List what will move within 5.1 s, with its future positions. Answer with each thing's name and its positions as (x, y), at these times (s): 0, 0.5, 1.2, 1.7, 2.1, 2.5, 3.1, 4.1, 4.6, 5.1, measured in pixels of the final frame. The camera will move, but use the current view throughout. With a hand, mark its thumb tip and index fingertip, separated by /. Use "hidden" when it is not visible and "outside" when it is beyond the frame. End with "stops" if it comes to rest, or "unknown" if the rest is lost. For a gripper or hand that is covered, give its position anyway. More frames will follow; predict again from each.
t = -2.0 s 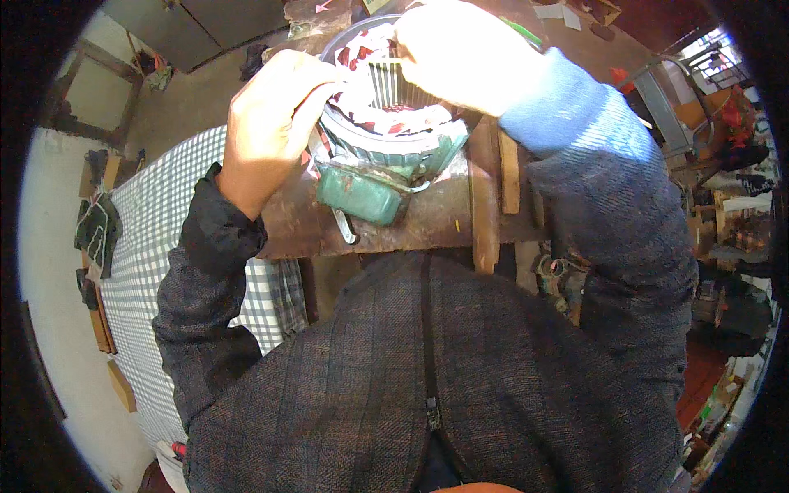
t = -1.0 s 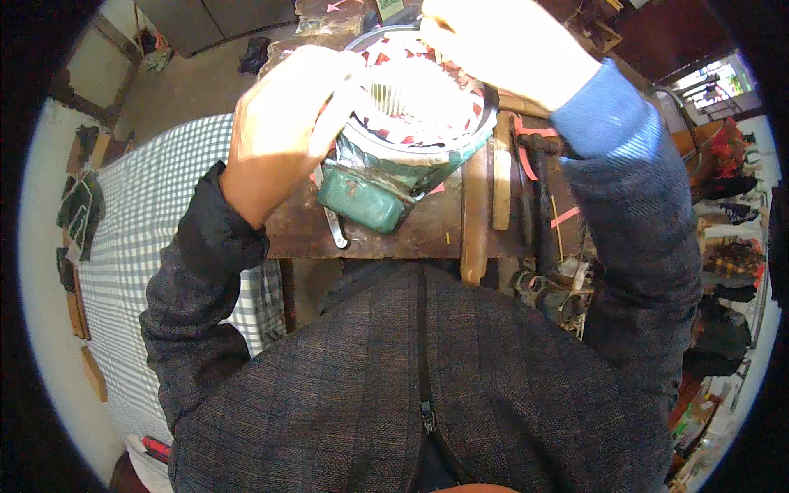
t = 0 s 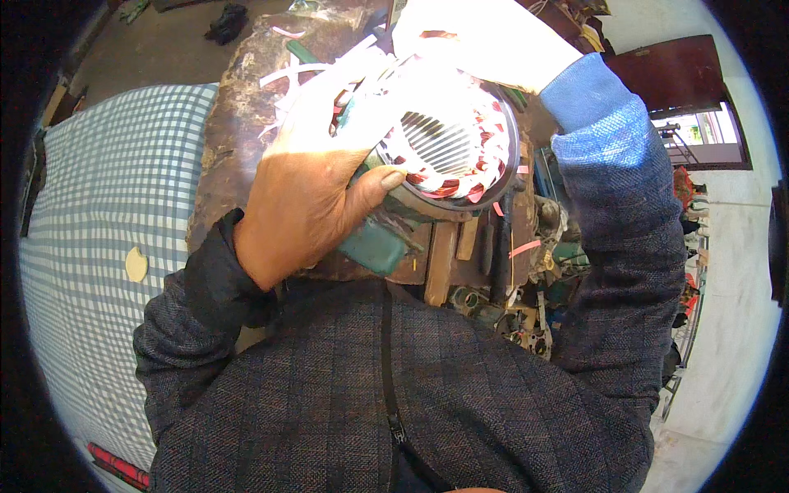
green electric motor stator: (425, 154) (429, 156) (426, 159) (423, 160) (418, 157) (417, 154) (422, 158) (410, 151) (426, 158) (405, 155)
white binding tape: (392, 91) (422, 105) (385, 94) (360, 88) (340, 144) (360, 52) (405, 52) (386, 55) (381, 84) (357, 63)
thin yellow stick: (538, 9) (535, 12) (533, 16) (534, 11) (535, 7) (563, 101) (640, 84) (574, 150) hidden hidden
left hand: (386, 173)/(383, 114) (402, 174)/(395, 105) (361, 140)/(350, 96) (341, 119)/(346, 93) (318, 158)/(319, 141) (334, 61)/(343, 43) (359, 67)/(378, 44) (352, 61)/(372, 40) (384, 73)/(363, 72) (314, 37)/(322, 44)
right hand: (427, 60)/(410, 46) (432, 75)/(393, 43) (430, 71)/(418, 53) (418, 70)/(399, 47) (433, 58)/(425, 51) (462, 76)/(457, 61) (466, 63)/(463, 45) (442, 92)/(438, 69) (454, 111)/(448, 78) (424, 88)/(428, 67)

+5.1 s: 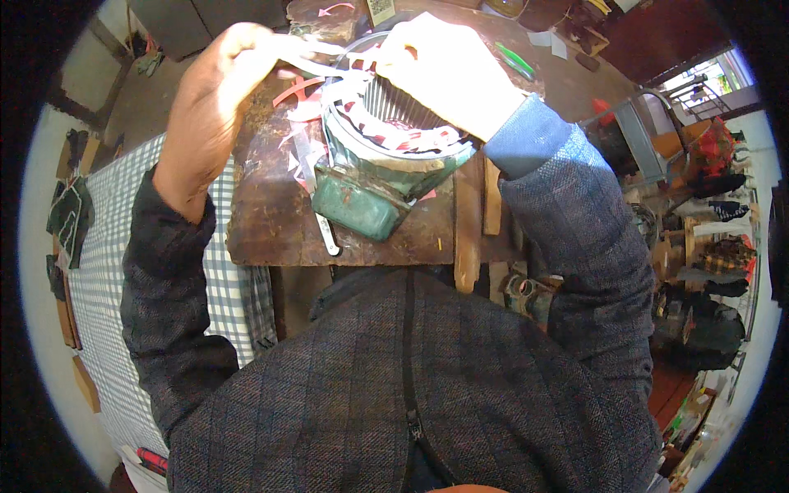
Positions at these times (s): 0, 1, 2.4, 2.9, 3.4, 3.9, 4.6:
green electric motor stator: (394, 133) (392, 127) (370, 165) (382, 176) (387, 180) (382, 179) (373, 145)
white binding tape: (318, 64) (329, 85) hidden hidden hidden hidden hidden
thin yellow stick: hidden (485, 142) (479, 192) stops
left hand: (269, 55)/(279, 58) (333, 65)/(322, 61) (327, 129)/(338, 120) (330, 135)/(334, 125) (331, 118)/(327, 107) (328, 129)/(324, 125) (293, 83)/(317, 63)
right hand: (390, 69)/(392, 51) (471, 112)/(466, 112) (330, 84)/(345, 70) (330, 77)/(345, 60) (325, 75)/(336, 59) (388, 158)/(372, 131) (349, 67)/(383, 46)

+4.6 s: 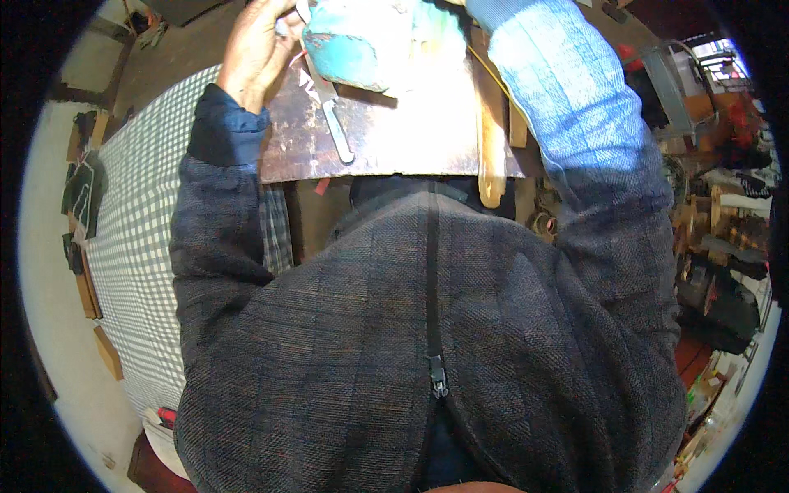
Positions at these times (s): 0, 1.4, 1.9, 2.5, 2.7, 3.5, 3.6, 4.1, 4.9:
green electric motor stator: (385, 39) (392, 14) (401, 19) (397, 13) (389, 10) (389, 10) (389, 10) (402, 16) (428, 11)
white binding tape: hidden outside (417, 67) (412, 30) (416, 9) (425, 6) (425, 9) (425, 57) outside
left hand: outside (480, 59)/(498, 61) (299, 5)/(305, 31) outside outside outside outside outside outside
right hand: outside outside outside (417, 30)/(427, 17) (426, 22)/(440, 8) (430, 4)/outside (430, 3)/outside outside outside

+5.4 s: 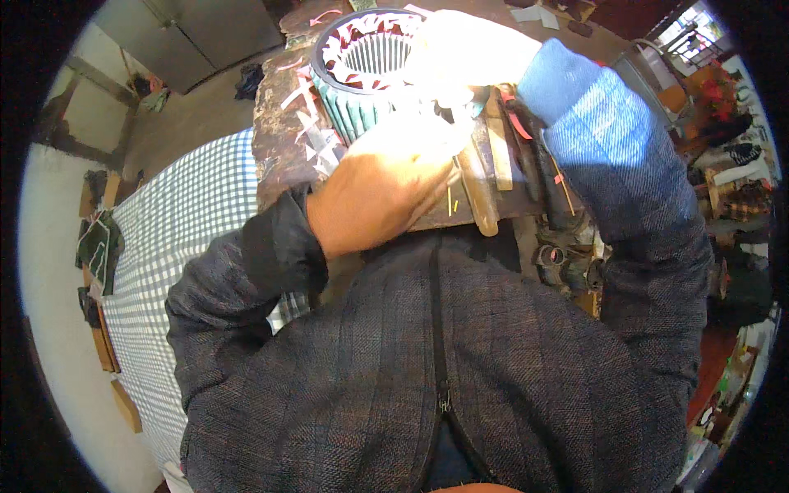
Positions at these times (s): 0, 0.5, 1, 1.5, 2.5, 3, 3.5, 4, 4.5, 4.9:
green electric motor stator: (376, 80) (364, 63) (387, 88) stops
white binding tape: (410, 49) (409, 58) (408, 69) (403, 70) (397, 80) (408, 71) (410, 74) (408, 62) (398, 68) (419, 80)
left hand: (430, 181)/(445, 154) (476, 122)/(477, 101) (386, 20)/(393, 7) (399, 91)/(408, 63) (381, 93)/(385, 65) (393, 73)/(403, 50) (401, 52)/(407, 36) (387, 11)/(393, 32) outside/(391, 11) outside/(403, 0)
right hand: (427, 71)/(420, 66) (433, 84)/(417, 68) (428, 91)/(410, 68) (434, 90)/(418, 67) (426, 76)/(408, 89) (432, 93)/(416, 68) (435, 96)/(422, 69) (454, 107)/(435, 75) (438, 65)/(437, 44) (486, 102)/(475, 94)

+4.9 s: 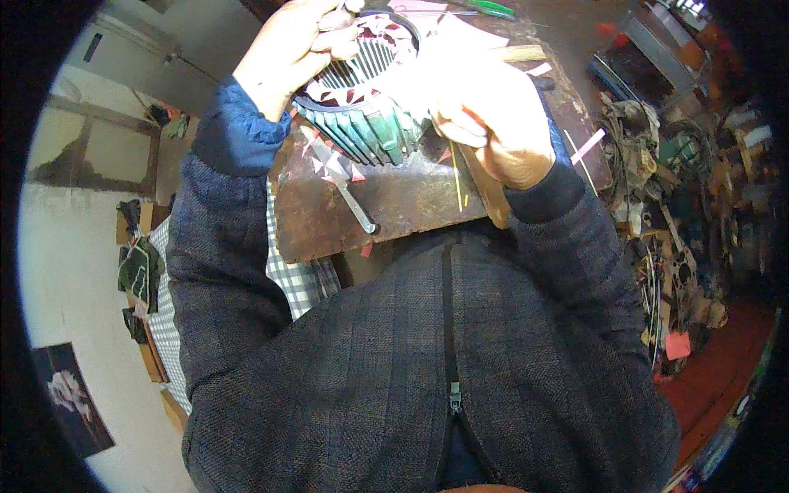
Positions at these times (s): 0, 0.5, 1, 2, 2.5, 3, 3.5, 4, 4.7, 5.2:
green electric motor stator: (366, 92) (366, 92) (361, 94) (361, 105) (361, 105) (361, 105) (361, 105) (361, 105) (381, 98) (388, 98)
white binding tape: (385, 84) (372, 98) (408, 133) (387, 85) (380, 79) (373, 73) (380, 62) (357, 66) (390, 69) (398, 66)
left hand: outside/(350, 7) (326, 76)/(327, 68) (354, 73)/(369, 64) (319, 54)/(349, 36) (319, 54)/(342, 34) (294, 6)/(336, 9) (359, 57)/(363, 43) outside/(281, 17) (363, 84)/(360, 79) (353, 86)/(343, 81)
right hand: (457, 92)/(445, 86) (422, 105)/(396, 79) (398, 126)/(411, 111) (400, 92)/(368, 66) (368, 81)/(352, 59) (391, 7)/(339, 30) (357, 72)/(338, 58) (386, 90)/(376, 68) (468, 80)/(456, 53) (458, 69)/(452, 54)

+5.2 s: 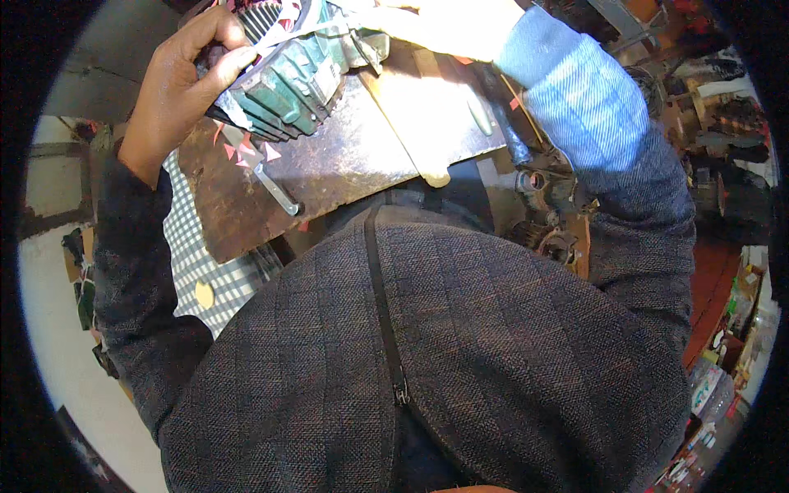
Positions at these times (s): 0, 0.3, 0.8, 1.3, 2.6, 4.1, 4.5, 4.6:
green electric motor stator: (290, 64) (297, 60) (261, 63) stops
white binding tape: (308, 27) (307, 9) (274, 33) stops
pale yellow fruit slice: (205, 295) (205, 295) hidden hidden (220, 431) (197, 293) (214, 309) (215, 308)
left hand: (243, 59)/(231, 57) (247, 54)/(235, 48) (180, 184)/(178, 180) (209, 278)/(204, 284) (193, 409)/(182, 391) (198, 291)/(201, 288) (210, 310)/(212, 322) (208, 311)/(205, 325)
right hand: (365, 15)/(359, 1) outside (416, 185)/(409, 168) (383, 205)/(368, 192) (368, 222)/(356, 208) (366, 218)/(365, 199) (390, 177)/(386, 164) (409, 141)/(403, 128)

